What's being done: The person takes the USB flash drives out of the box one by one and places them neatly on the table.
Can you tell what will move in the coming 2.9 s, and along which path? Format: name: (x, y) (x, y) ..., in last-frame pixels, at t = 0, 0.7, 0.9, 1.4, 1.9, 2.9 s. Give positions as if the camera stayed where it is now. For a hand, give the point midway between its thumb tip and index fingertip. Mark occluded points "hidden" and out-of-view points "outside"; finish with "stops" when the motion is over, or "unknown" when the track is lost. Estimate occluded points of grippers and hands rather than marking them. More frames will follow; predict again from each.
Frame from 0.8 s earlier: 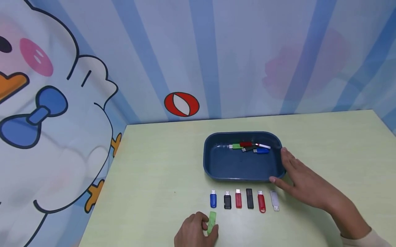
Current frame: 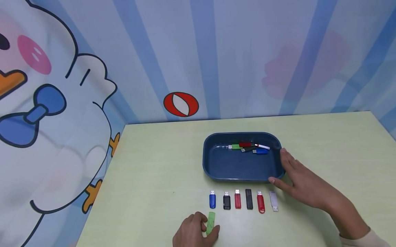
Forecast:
left hand: (212, 216) (201, 193) (201, 182) (213, 158) (222, 146) (232, 146)

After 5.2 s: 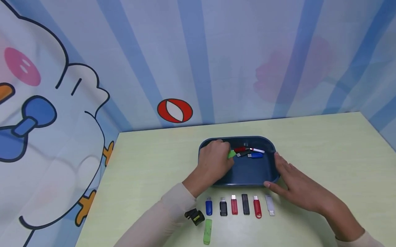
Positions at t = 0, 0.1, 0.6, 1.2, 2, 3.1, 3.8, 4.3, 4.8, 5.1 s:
green USB flash drive with silver plug: hidden (231, 156) (227, 169) (221, 188) (219, 212) (224, 225) (225, 227) (225, 227) (224, 231) (224, 231)

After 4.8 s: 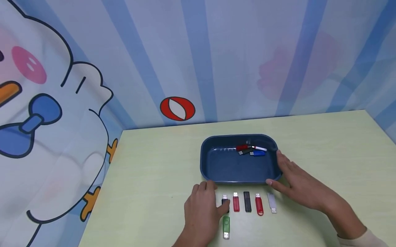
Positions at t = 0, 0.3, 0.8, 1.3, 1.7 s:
left hand: (220, 191) (219, 175) (225, 155) (230, 146) (235, 144)

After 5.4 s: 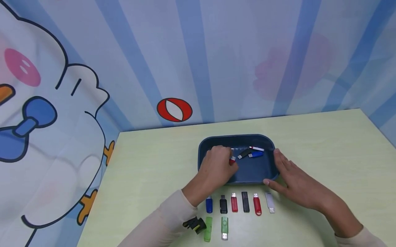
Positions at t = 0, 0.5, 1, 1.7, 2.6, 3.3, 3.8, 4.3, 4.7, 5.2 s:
dark red USB flash drive: (233, 161) (230, 172) (229, 187) (232, 204) (236, 221) hidden hidden hidden hidden (238, 230)
left hand: (230, 161) (229, 171) (228, 181) (231, 199) (234, 214) (235, 215) (236, 215) (237, 216) (236, 216) (237, 200)

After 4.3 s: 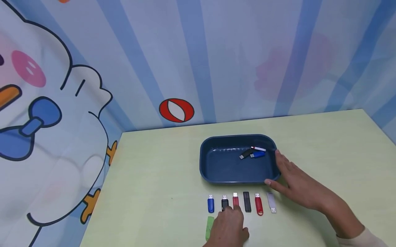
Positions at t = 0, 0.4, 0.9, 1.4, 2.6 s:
left hand: (238, 216) (238, 216) (239, 200) (232, 166) (240, 151)

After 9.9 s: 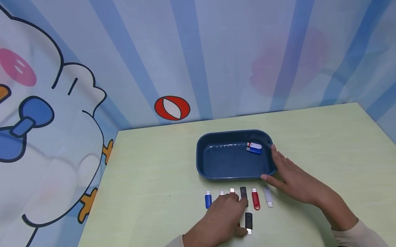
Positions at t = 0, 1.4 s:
left hand: (243, 212) (236, 217)

